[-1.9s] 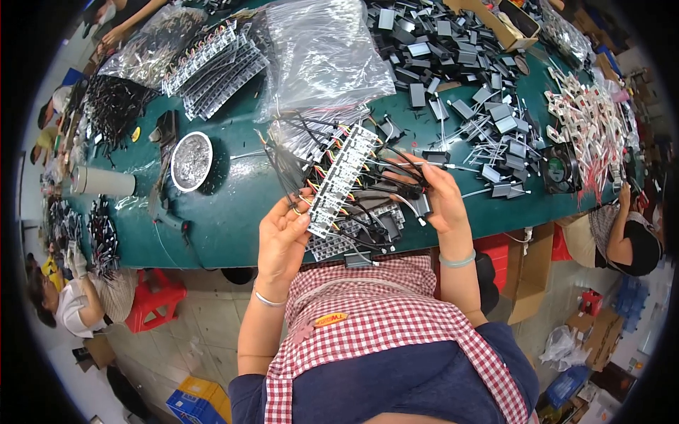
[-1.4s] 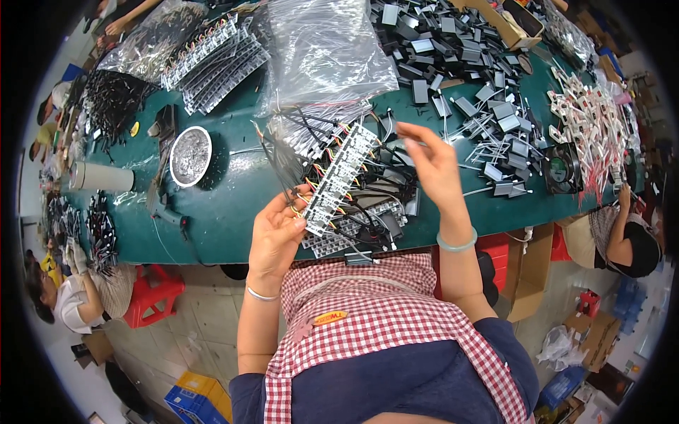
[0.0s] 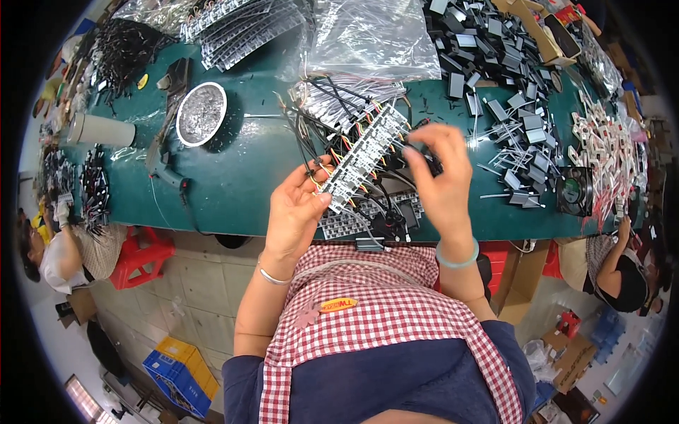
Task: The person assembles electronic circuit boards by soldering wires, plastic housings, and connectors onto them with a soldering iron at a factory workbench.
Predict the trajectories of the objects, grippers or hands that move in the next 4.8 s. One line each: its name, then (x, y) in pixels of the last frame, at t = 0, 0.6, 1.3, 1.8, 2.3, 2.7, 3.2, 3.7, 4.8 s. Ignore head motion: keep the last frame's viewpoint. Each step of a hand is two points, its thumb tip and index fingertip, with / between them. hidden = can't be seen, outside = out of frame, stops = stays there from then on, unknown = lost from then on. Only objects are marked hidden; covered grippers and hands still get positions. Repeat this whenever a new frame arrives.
green soldering iron: (157, 157) (157, 157) (157, 161) hidden hidden hidden hidden hidden (286, 272)
left hand: (333, 196)/(326, 158) (321, 195)/(305, 174) (178, 168)/(163, 180) (166, 155)/(160, 168) (172, 110)/(167, 119) (184, 108)/(180, 113) (205, 104)/(202, 105) (226, 97)/(222, 93) (304, 280)/(295, 269)
right hand: (414, 149)/(417, 136) (368, 203)/(369, 195) (368, 205)/(361, 197) (341, 203)/(352, 201) (331, 189)/(340, 184) (328, 184)/(335, 179) (322, 180)/(334, 172) (328, 176)/(333, 171) (369, 202)/(365, 194)

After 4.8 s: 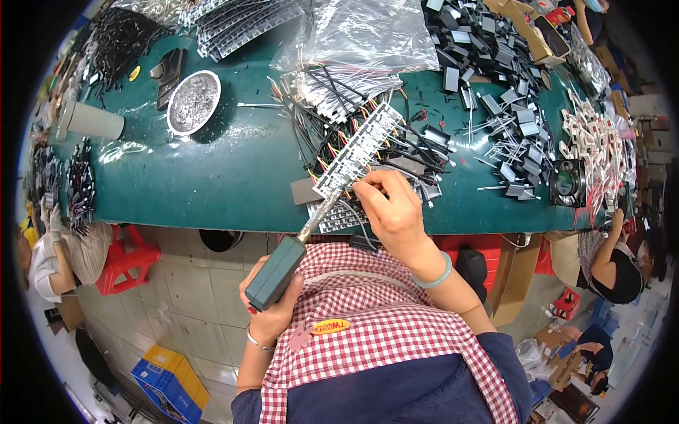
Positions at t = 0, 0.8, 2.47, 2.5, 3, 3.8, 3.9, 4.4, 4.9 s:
circuit board strip with wires: (358, 151) (358, 151) (358, 151) (358, 151) (358, 151) (358, 151) (358, 151) (426, 107) (450, 102)
left hand: (298, 278)/(288, 266) (301, 275)/(290, 268) (225, 92)/(222, 84) (223, 96)/(219, 89) (228, 181)/(243, 158) (264, 122)/(266, 121) (278, 138)/(277, 119) (288, 102)/(289, 97) (328, 121)/(337, 103)
right hand: (366, 193)/(362, 184) (366, 195)/(362, 185) (313, 169)/(324, 163) (311, 169)/(322, 161) (310, 166)/(324, 152) (315, 171)/(332, 162) (328, 168)/(341, 163) (375, 158)/(382, 156) (412, 196)/(418, 192)

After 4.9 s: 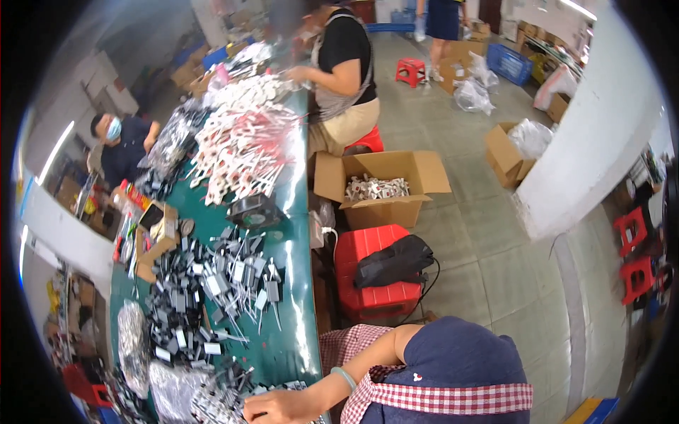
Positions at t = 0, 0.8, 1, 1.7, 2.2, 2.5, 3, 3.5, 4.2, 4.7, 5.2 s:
black housing with white lead: (220, 335) hidden hidden (214, 341) (227, 327) (229, 310) (223, 285) hidden hidden hidden hidden
black plastic housing: hidden hidden hidden hidden hidden hidden hidden (208, 323) (217, 346) (231, 350) (237, 366)
right hand: outside (271, 421)/outside (272, 420)/outside (249, 349)/(241, 348) (243, 331)/(239, 326) (227, 293)/(223, 292) (231, 288)/(222, 288) (220, 338)/(216, 331) (222, 348)/(211, 337) (230, 340)/(219, 337) (229, 355)/(227, 364)

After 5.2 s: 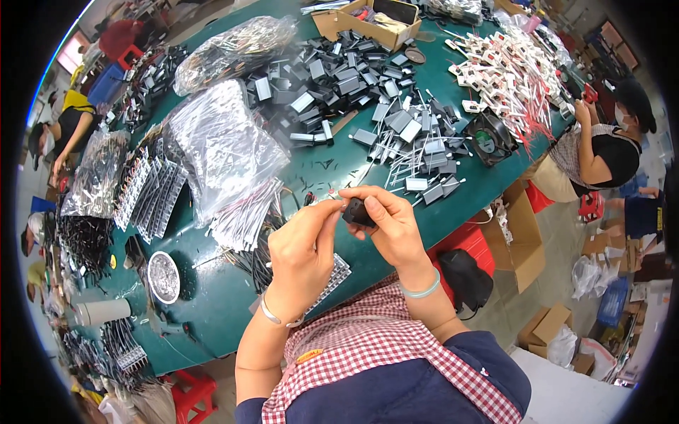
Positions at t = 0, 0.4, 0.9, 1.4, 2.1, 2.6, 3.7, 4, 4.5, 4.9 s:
black plastic housing: (359, 212) (356, 220) (348, 214) (620, 275) (587, 257) (403, 254) (412, 257) (423, 255) (417, 254) (405, 245)
short white wire: (339, 207) (341, 214) (339, 219) (337, 224) (336, 227) (368, 229) (394, 247) (402, 251) (385, 239) (373, 231)
left hand: (334, 213)/(338, 206) (335, 219)/(338, 213) (328, 214)/(334, 209) (336, 233)/(337, 225) (335, 238)/(337, 229) (361, 237)/(361, 227) (377, 251)/(377, 246) (397, 256)/(398, 252) (382, 245)/(387, 241) (371, 237)/(367, 235)
right hand: (370, 198)/(348, 196) (359, 205)/(345, 204) (353, 204)/(346, 200) (622, 263)/(634, 274) (574, 248)/(598, 249) (387, 271)/(406, 241) (402, 278)/(411, 247) (410, 272)/(420, 238) (405, 272)/(417, 240) (395, 263)/(406, 235)

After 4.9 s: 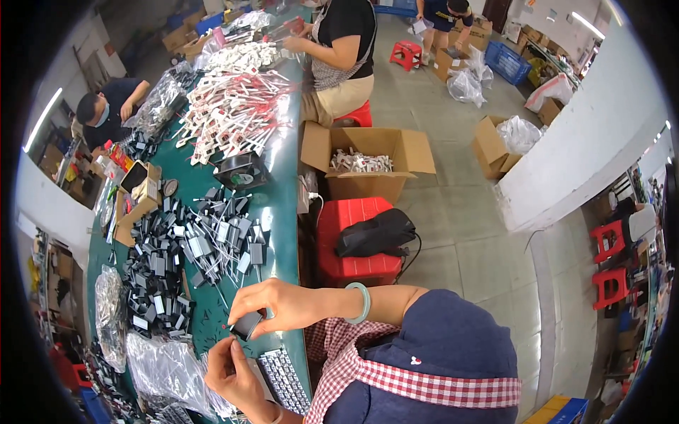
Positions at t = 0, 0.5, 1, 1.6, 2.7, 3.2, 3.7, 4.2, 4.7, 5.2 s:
black plastic housing: (246, 324) (248, 327) (259, 316) (262, 318) (263, 311) (263, 313) (255, 320) (264, 320) (267, 324) (243, 321)
short white wire: (230, 337) (231, 338) (238, 335) (246, 333) hidden hidden (240, 330) (253, 329) (252, 335) (238, 315)
left hand: (232, 342)/(233, 341) (233, 342)/(232, 341) (245, 341)/(242, 340) (248, 338)/(245, 337) (251, 332)/(248, 331) (249, 331)/(246, 332) (241, 335)/(241, 335) (250, 336)/(250, 337) (257, 333)/(255, 330) (247, 331)/(244, 336)
right hand: (259, 337)/(235, 322) (259, 339)/(235, 325) (269, 327)/(246, 313) (269, 331)/(246, 315) (273, 325)/(251, 308) (274, 324)/(248, 310) (267, 331)/(242, 319) (276, 331)/(253, 322) (283, 332)/(260, 326) (252, 328)/(253, 325)

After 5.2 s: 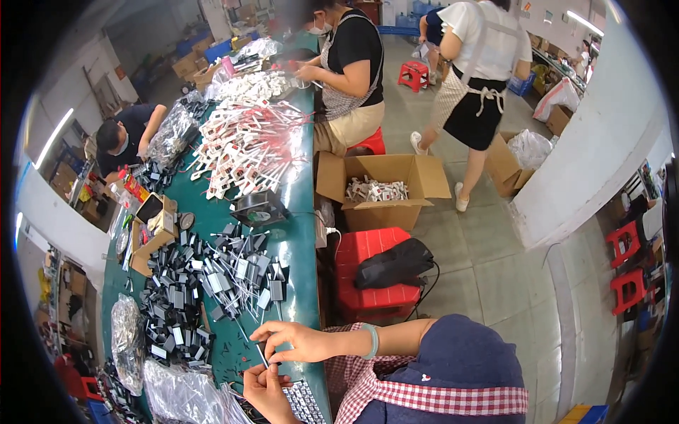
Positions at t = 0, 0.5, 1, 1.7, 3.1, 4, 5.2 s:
black plastic housing: (265, 355) (272, 359) (221, 306) hidden hidden hidden hidden
short white wire: (260, 350) (266, 332) (228, 299) hidden hidden hidden hidden
black plastic housing: hidden hidden hidden hidden (203, 322) (240, 343) (257, 371)
short white wire: hidden hidden hidden hidden hidden (234, 370) (253, 387)
left hand: (269, 364)/(266, 368) (271, 371)/(269, 372) (247, 397)/(245, 396) (246, 400)/(244, 404) (208, 418)/(207, 413) (233, 375)/(228, 368) (249, 381)/(250, 384)
right hand: (275, 362)/(275, 360) (269, 316)/(269, 317) (229, 288)/(221, 287) (225, 294)/(215, 295) (216, 335)/(207, 328) (246, 353)/(231, 338) (273, 383)/(250, 378)

